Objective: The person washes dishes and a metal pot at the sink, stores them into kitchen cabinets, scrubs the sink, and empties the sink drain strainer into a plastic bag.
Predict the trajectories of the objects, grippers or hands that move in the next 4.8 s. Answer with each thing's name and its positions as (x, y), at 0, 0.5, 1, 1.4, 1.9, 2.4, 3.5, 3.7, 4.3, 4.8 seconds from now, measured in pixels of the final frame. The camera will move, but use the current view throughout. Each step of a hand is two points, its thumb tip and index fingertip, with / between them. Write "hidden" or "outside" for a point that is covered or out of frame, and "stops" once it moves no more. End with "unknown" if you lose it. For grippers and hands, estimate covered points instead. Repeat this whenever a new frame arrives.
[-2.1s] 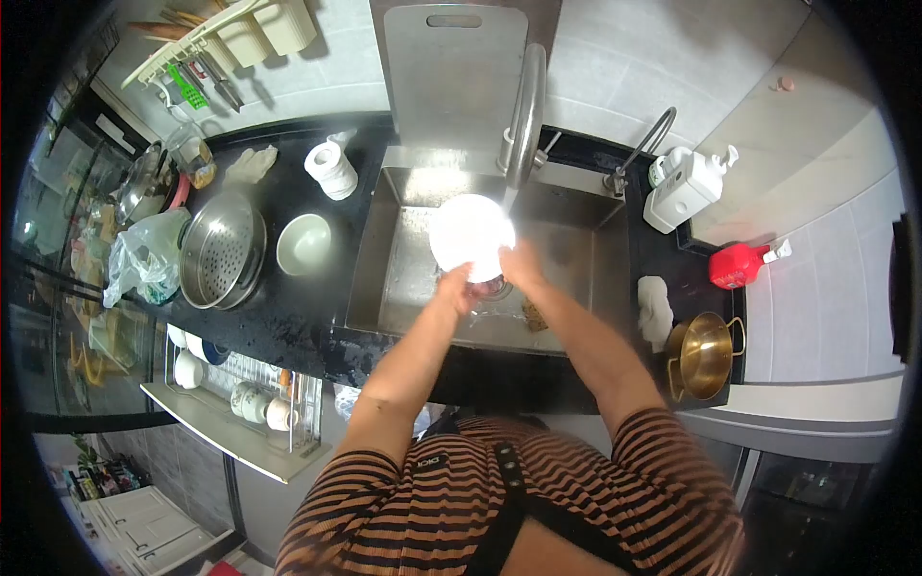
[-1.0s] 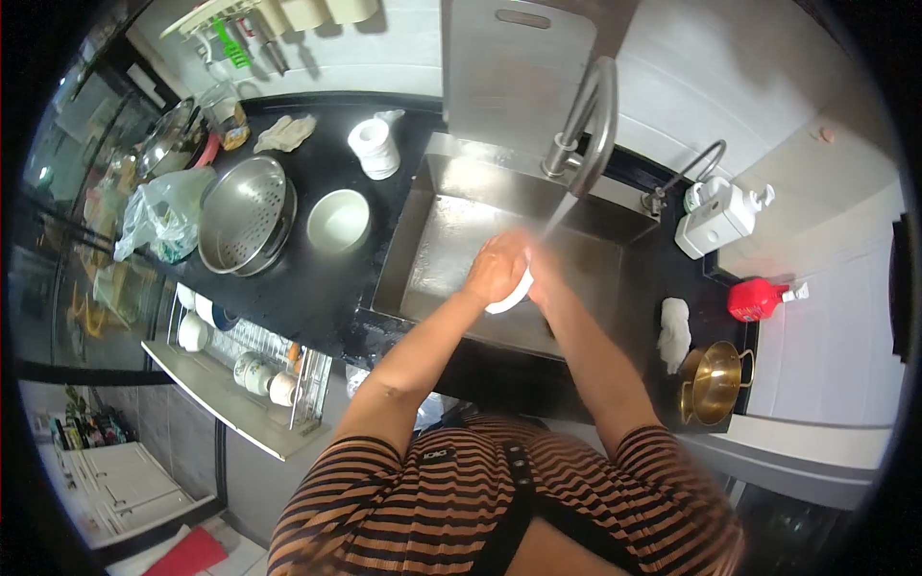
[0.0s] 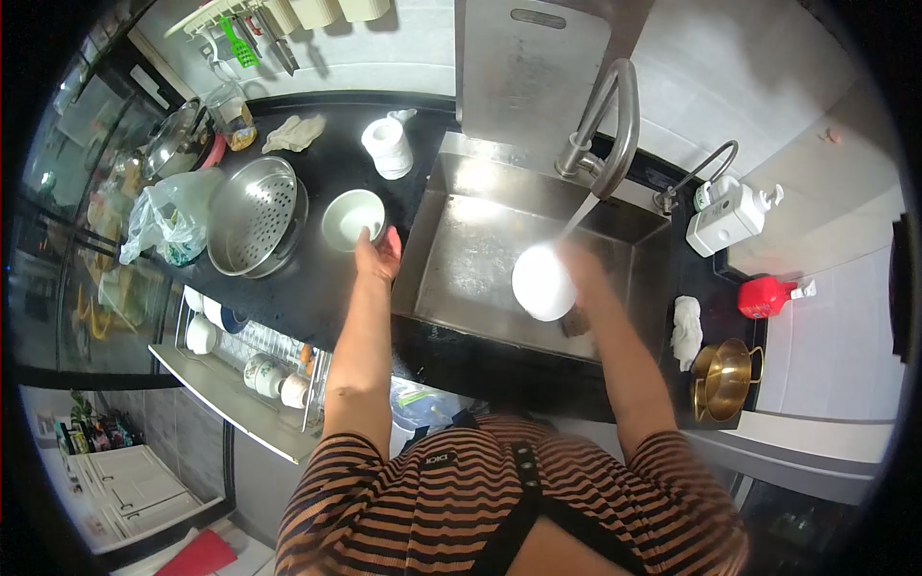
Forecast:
shallow white bowl: (543, 282) (584, 290) (588, 277) (550, 248) (521, 260) (530, 258) (587, 222) (601, 223) (614, 227) (603, 266)
pale green bowl with red pattern: (353, 220) (522, 243) (526, 250) (528, 272) hidden hidden (485, 225) (495, 217) (506, 203) (493, 235)
steel faucet lever: (617, 156) (617, 156) (617, 156) (617, 156) (604, 157) (593, 157) hidden hidden (626, 155) hidden
left hand: (363, 227)/(384, 228) (496, 266)/(488, 243) (504, 263)/(496, 236) (520, 289)/(515, 276) (514, 269)/(519, 270) (523, 267)/(529, 272) (444, 240)/(450, 202) (447, 229)/(457, 188) (466, 218)/(455, 175) (480, 266)/(470, 236)
right hand: (560, 245)/(556, 249) (600, 259)/(596, 266) (605, 252)/(598, 256) (552, 247)/(557, 248) (566, 243)/(566, 239) (593, 139)/(603, 136) (619, 246)/(626, 224) (639, 244)/(642, 220) (645, 253)/(655, 226) (628, 268)/(630, 251)

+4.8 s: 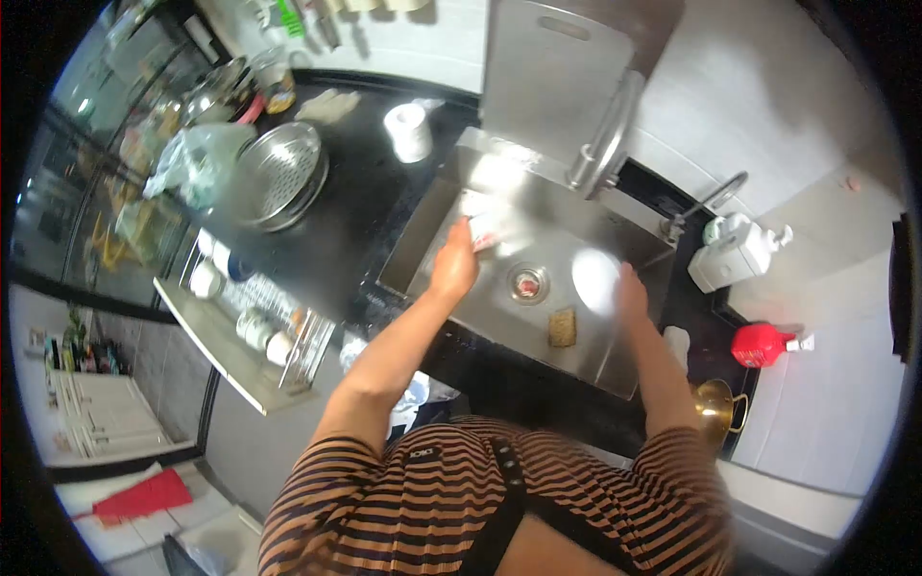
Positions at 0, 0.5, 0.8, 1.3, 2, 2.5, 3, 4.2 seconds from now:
shallow white bowl: (596, 281) (525, 274) (329, 360) (230, 361) (202, 307) (211, 294) stops
pale green bowl with red pattern: (483, 223) (354, 306) (232, 389) (183, 404) (137, 325) (137, 285) (147, 285) (226, 307)
left hand: (469, 253)/(464, 222) (344, 335)/(357, 330) (231, 415)/(244, 407) (183, 424)/(195, 421) (133, 340)/(142, 338) (130, 295)/(138, 294) (139, 294)/(146, 294) (163, 308)/(171, 308)
right hand: (621, 287)/(626, 270) (547, 296)/(539, 288) (361, 360)/(358, 357) (242, 356)/(251, 356) (209, 310)/(218, 306) (216, 293)/(225, 291) (210, 284)/(223, 286) (222, 296)/(237, 294)

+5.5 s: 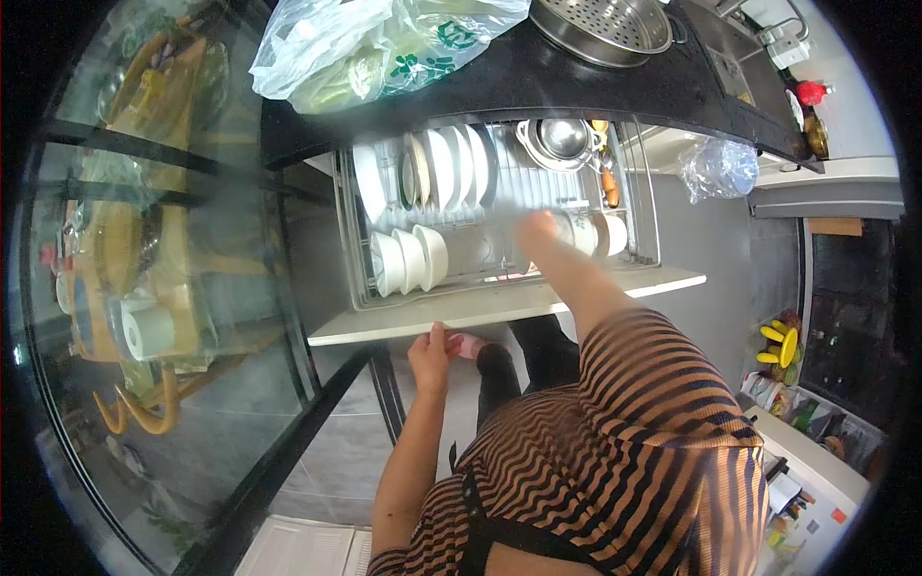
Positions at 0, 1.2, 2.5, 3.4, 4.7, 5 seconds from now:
pale green bowl with red pattern: (527, 240) (522, 240) (554, 188) hidden hidden hidden
pull-out dish rack drawer: (493, 230) (498, 225) (514, 192) (531, 155) hidden hidden
left hand: (436, 323)/(449, 330) (434, 323)/(446, 328) (422, 248)/(428, 254) (469, 156)/(474, 154) (825, 143)/(819, 132) (826, 157)/(826, 151)
right hand: (526, 233)/(527, 228) (521, 250)/(524, 245) (639, 217)/(634, 208) (720, 179)/(713, 175) (801, 302)/(799, 300) (816, 274)/(813, 273)

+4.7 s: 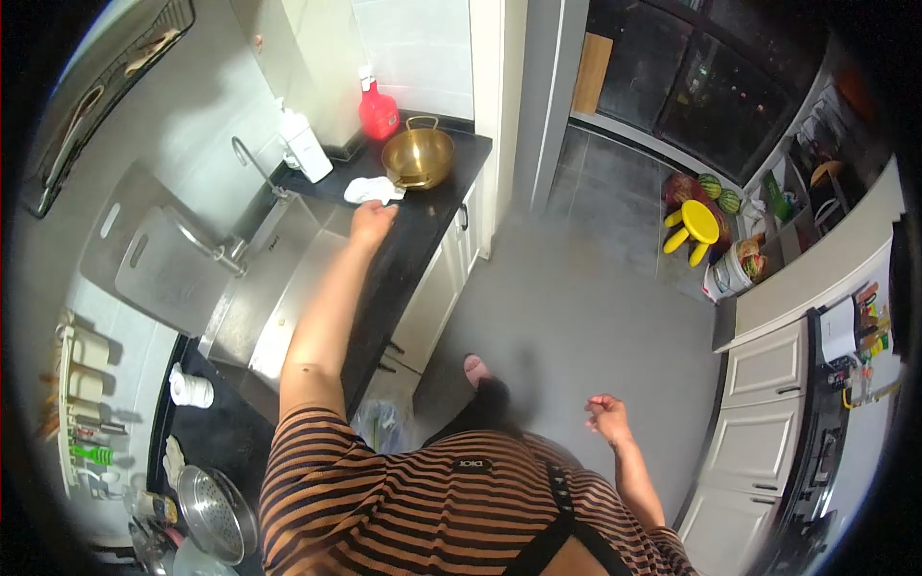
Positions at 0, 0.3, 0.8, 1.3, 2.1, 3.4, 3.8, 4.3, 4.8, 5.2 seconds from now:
gold two-handled pot: (418, 157) (418, 156) (411, 160) (337, 182) (297, 247) (282, 272) (290, 255) (280, 251) (268, 251) (276, 248)
white dishcloth: (372, 190) (372, 190) (372, 190) (372, 190) (372, 190) (329, 173) (271, 227) (262, 224) (306, 218) (252, 197)
left hand: (392, 206)/(380, 203) (434, 179)/(428, 170) (424, 166)/(422, 167) (318, 182)/(323, 182) (271, 234)/(279, 231) (247, 270)/(257, 265) (246, 248)/(262, 240) (236, 254)/(252, 243) (232, 266)/(241, 256) (241, 259)/(249, 245)
right hand: (593, 405)/(590, 402) (588, 322)/(585, 321) (501, 227)/(500, 230) (410, 167)/(409, 171) (278, 228)/(263, 226) (323, 165)/(323, 169) (269, 225)/(261, 219) (281, 235)/(264, 219) (294, 210)/(290, 224) (266, 198)/(256, 188)

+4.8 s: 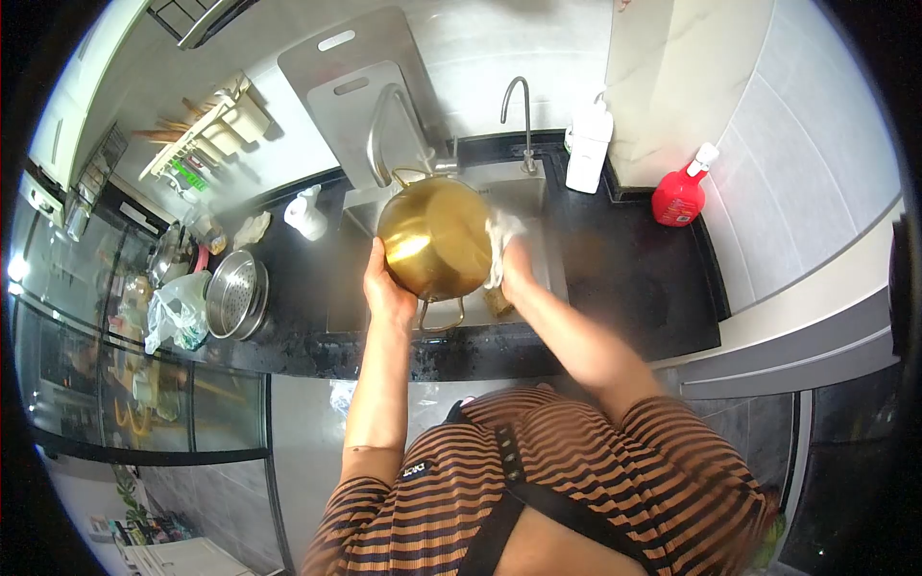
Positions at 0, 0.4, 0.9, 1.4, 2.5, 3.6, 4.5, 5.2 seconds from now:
gold two-handled pot: (436, 239) (448, 242) (452, 241) (462, 252) (437, 263) (425, 261) (400, 279) (402, 324)
white dishcloth: (501, 245) (451, 199) (441, 264) (507, 202) (429, 249) (498, 306) (447, 318) (425, 342)
left hand: (376, 240)/(398, 231) (392, 240)/(416, 229) (391, 246)/(410, 234) (392, 250)/(419, 239) (374, 237)/(416, 229) (381, 248)/(399, 246) (357, 305)/(339, 270) (391, 376)/(398, 362)
right hand: (501, 224)/(489, 226) (468, 208)/(471, 184) (450, 291)/(436, 273) (511, 191)/(500, 187) (441, 247)/(437, 221) (496, 309)/(496, 294) (449, 269)/(431, 266) (393, 250)/(374, 268)

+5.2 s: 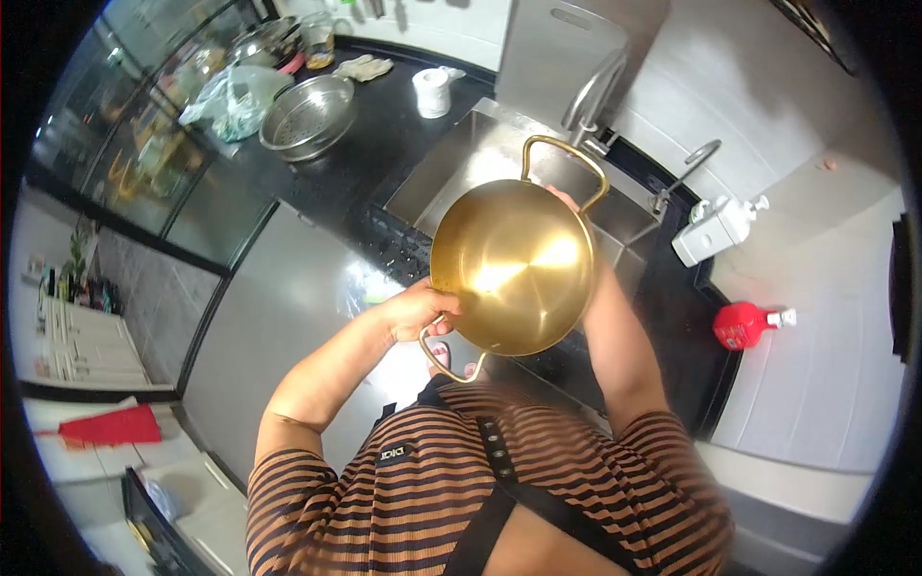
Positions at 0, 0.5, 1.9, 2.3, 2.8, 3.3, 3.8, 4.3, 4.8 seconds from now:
gold two-handled pot: (513, 268) (359, 271) (173, 487) (169, 492) (203, 506) (209, 531) (225, 545) outside outside
white dishcloth: (519, 297) (494, 298) hidden hidden hidden hidden hidden hidden hidden
left hand: (463, 308)/(476, 298) (357, 335)/(361, 332) (200, 504)/(195, 495) (178, 513)/(186, 508) outside outside outside outside outside
right hand: (557, 197)/(523, 196) (498, 251)/(473, 260) (194, 494)/(205, 493) (180, 483)/(185, 486) (200, 492)/(205, 493) (201, 520)/(207, 519) (215, 533)/(220, 531) outside/(270, 575) outside

